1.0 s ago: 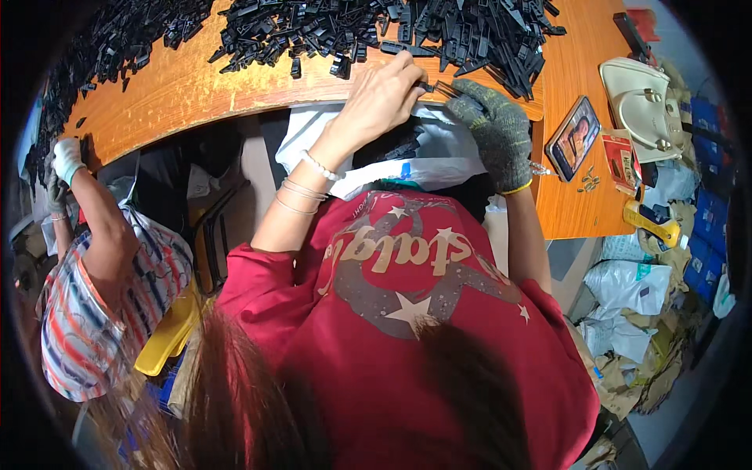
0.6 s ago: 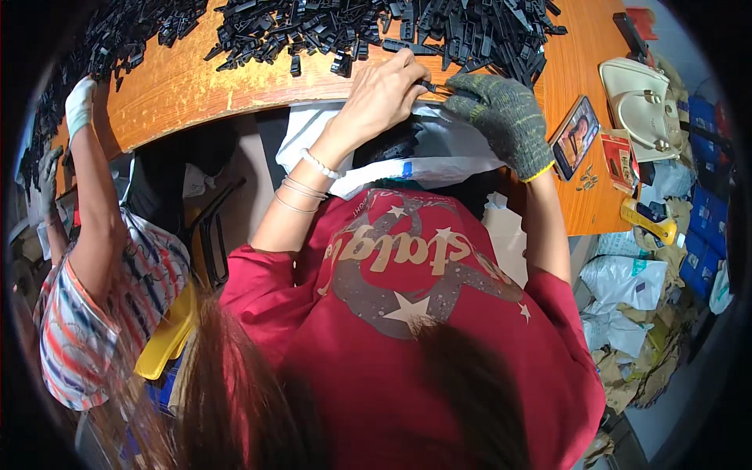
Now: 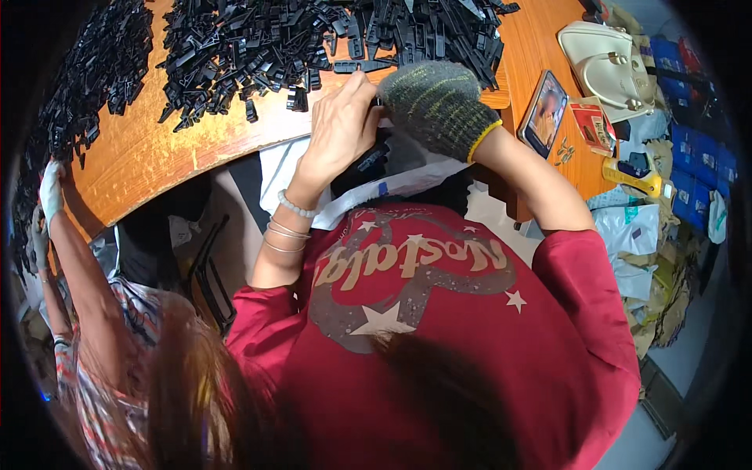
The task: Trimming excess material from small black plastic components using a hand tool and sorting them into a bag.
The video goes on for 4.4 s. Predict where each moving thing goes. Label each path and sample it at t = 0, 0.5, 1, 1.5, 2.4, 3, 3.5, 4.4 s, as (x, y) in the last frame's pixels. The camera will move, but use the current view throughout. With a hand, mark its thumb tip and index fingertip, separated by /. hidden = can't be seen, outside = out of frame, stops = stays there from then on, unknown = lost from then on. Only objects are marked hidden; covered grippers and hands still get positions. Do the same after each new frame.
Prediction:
black plastic clip: (382, 100) (371, 103) (421, 126) hidden hidden hidden hidden hidden
black plastic clip: hidden hidden hidden (421, 65) (401, 79) (417, 77) (388, 89) hidden
left hand: (375, 110)/(375, 97) (367, 107)/(361, 96) (402, 125)/(391, 125) (410, 59)/(386, 59) (390, 97)/(387, 88) (382, 68)/(368, 58) (369, 90)/(364, 81) (367, 93)/(368, 91)
right hand: (386, 111)/(390, 99) (403, 116)/(391, 104) (427, 146)/(407, 130) (450, 128)/(432, 116) (414, 119)/(403, 97) (424, 102)/(419, 83) (423, 108)/(408, 96) (403, 101)/(411, 88)

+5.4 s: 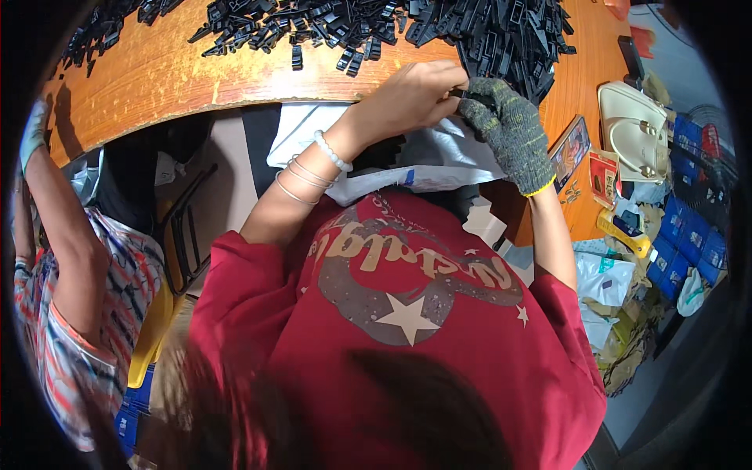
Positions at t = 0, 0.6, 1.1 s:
black plastic clip: (465, 95) (435, 86) (435, 86)
left hand: (457, 99)/(460, 89) (425, 85)/(422, 75) (427, 87)/(427, 77)
right hand: (467, 108)/(469, 91) (460, 104)/(459, 82) (451, 94)/(455, 81)

